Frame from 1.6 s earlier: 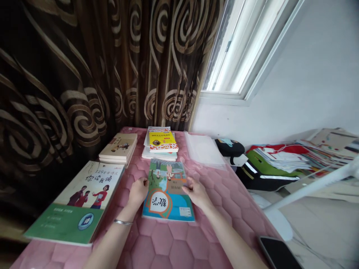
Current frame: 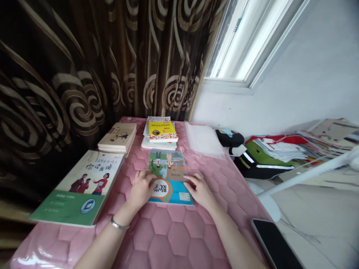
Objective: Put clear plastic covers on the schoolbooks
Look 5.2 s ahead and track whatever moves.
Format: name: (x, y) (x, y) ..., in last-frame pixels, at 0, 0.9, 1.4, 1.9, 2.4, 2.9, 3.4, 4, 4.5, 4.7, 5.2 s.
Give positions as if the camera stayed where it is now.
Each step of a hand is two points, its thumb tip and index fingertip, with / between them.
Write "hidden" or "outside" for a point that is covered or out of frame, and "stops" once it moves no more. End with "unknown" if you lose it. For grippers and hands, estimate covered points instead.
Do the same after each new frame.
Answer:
blue math textbook in clear cover: (169, 173) (169, 174) (168, 174) (169, 173) (168, 174) (168, 175) (172, 183) (171, 183) (172, 166) stops
left hand: (154, 183)/(157, 179) (149, 204)/(152, 193) (146, 205)/(152, 192) (160, 206)/(162, 194) (147, 204)/(151, 191) (152, 206)/(156, 189) (141, 198)/(142, 179) (153, 202)/(149, 194) (148, 162)/(148, 157) (147, 163)/(149, 157) (145, 173)/(152, 170)
right hand: (186, 182)/(182, 177) (188, 204)/(183, 194) (190, 206)/(187, 194) (168, 206)/(167, 197) (189, 207)/(181, 197) (183, 167)/(185, 165) (194, 175)/(197, 169) (193, 166)/(193, 168) (198, 171)/(198, 177) stops

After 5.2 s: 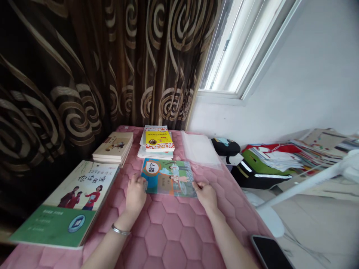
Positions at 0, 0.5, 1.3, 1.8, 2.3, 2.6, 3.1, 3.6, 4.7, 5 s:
blue math textbook in clear cover: (168, 176) (168, 176) (169, 176) (168, 176) (167, 176) (168, 176) (167, 176) (166, 179) (166, 189) (166, 189)
left hand: (140, 185)/(147, 182) (160, 194)/(165, 191) (142, 192)/(145, 193) (155, 194)/(157, 192) (160, 194)/(161, 194) (145, 192)/(148, 192) (141, 192)/(145, 191) (140, 192)/(144, 190) (148, 184)/(147, 171) (147, 187)/(150, 179)
right hand: (194, 182)/(194, 188) (166, 195)/(168, 193) (194, 196)/(194, 199) (183, 197)/(183, 196) (168, 195)/(168, 195) (184, 195)/(182, 195) (186, 187)/(188, 192) (174, 166)/(175, 164) (184, 190)/(184, 193) (183, 190)/(184, 184)

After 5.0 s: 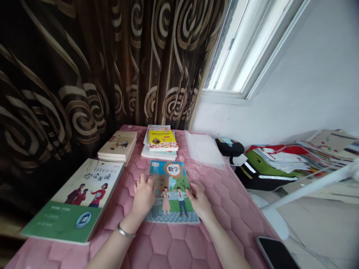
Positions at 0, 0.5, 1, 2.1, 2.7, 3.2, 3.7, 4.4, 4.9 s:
blue math textbook in clear cover: (170, 188) (170, 187) (170, 187) (169, 187) (170, 188) (168, 188) (170, 187) (178, 174) (172, 175)
left hand: (152, 185)/(154, 177) (184, 228)/(183, 212) (183, 226)/(182, 211) (173, 198)/(168, 210) (152, 189)/(148, 182) (148, 187)/(147, 178) (149, 181)/(148, 177) (155, 181)/(158, 181) (156, 176)/(155, 176)
right hand: (187, 189)/(188, 184) (191, 189)/(188, 191) (194, 188)/(190, 195) (193, 189)/(190, 196) (184, 193)/(184, 187) (180, 212)/(177, 195) (185, 180)/(184, 185) (195, 179)/(192, 175) (192, 175)/(188, 179)

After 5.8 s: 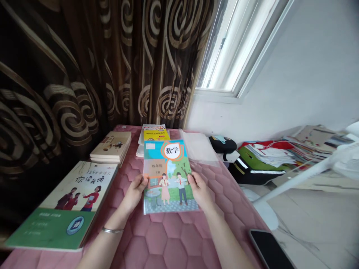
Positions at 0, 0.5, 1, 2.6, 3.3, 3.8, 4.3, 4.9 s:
blue math textbook in clear cover: (168, 173) (172, 187) (171, 176) (87, 199) (75, 203) (73, 203) (73, 203) (72, 199)
left hand: (150, 178)/(151, 178) (143, 184)/(147, 177) (142, 180)/(143, 178) unknown

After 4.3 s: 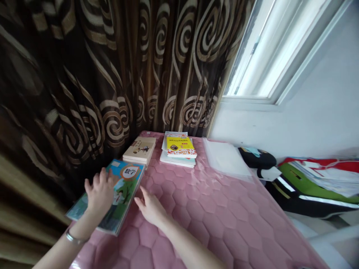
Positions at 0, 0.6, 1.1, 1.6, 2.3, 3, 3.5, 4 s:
clear plastic book cover: (226, 158) (226, 158) (225, 156) (225, 156) (188, 195) (186, 197) (189, 199) (197, 199)
left hand: (111, 187)/(113, 173) (175, 193)/(175, 185) (175, 194)/(176, 185) (175, 194)/(175, 185) (170, 189)/(169, 181) (171, 183)/(175, 188) (170, 187)/(169, 193) (163, 181)/(161, 187)
right hand: (137, 198)/(138, 189) (215, 182)/(211, 182) (212, 160)/(217, 158) (220, 158)/(218, 161) (197, 192)/(198, 198) (201, 194)/(191, 188) (206, 194)/(210, 189) (233, 199)/(228, 194)

